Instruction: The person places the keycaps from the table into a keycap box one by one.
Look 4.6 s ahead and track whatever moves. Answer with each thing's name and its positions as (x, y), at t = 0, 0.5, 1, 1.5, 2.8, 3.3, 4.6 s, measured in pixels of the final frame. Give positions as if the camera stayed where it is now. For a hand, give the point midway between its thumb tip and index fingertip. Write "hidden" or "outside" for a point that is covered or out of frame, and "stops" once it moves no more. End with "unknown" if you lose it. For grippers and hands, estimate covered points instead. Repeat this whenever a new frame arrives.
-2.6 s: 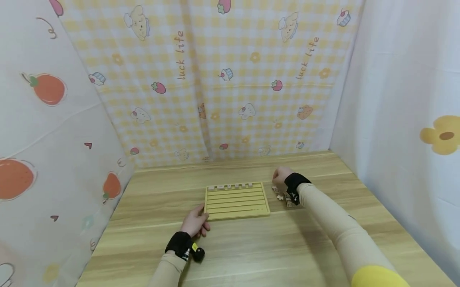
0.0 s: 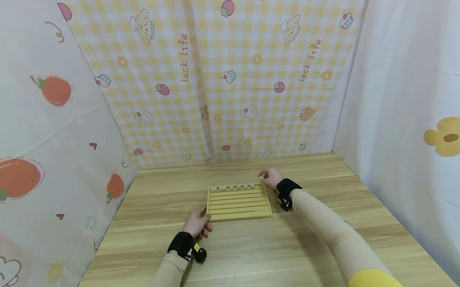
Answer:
small cream keycap: hidden hidden hidden hidden (296, 198) (295, 196) (240, 181)
right hand: (258, 179) (257, 186) (257, 186) (256, 186) (290, 197) (291, 196) (238, 183)

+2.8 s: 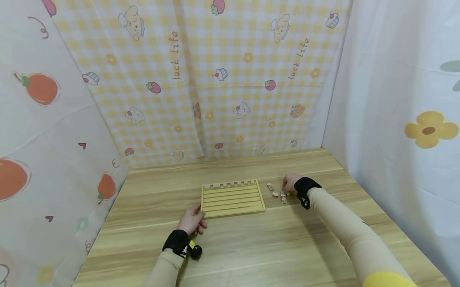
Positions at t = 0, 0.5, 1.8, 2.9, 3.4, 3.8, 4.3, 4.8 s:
small cream keycap: (288, 193) (287, 191) (234, 178) (206, 191) stops
right hand: (283, 192) (283, 191) (231, 180) (204, 192) (203, 192) (203, 191) (205, 190) (257, 182)

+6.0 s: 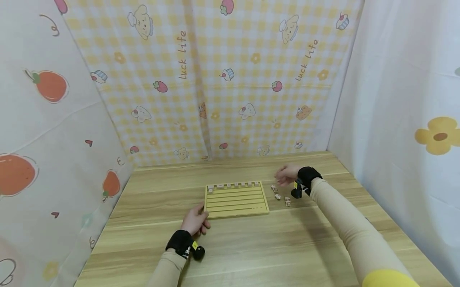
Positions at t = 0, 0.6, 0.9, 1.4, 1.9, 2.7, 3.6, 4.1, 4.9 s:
small cream keycap: (277, 179) (260, 174) (238, 179) (217, 187) stops
right hand: (274, 178) (257, 177) (235, 181) (215, 189) stops

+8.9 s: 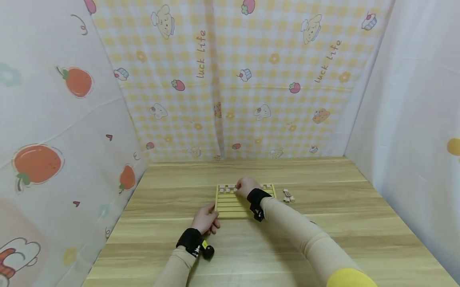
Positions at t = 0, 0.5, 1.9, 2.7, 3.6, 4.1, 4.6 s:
small cream keycap: hidden hidden (284, 192) (274, 175) (245, 184) (244, 186) (239, 194)
right hand: (232, 193) (232, 192) (286, 194) (271, 176) (241, 185) (240, 188) (235, 197)

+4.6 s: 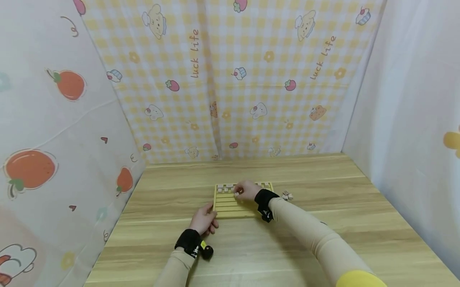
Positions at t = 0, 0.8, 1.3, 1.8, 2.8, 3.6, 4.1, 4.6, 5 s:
right hand: (232, 196) (237, 192) (238, 190) (238, 191) (238, 191) (239, 190) (240, 191) (271, 184) (287, 193)

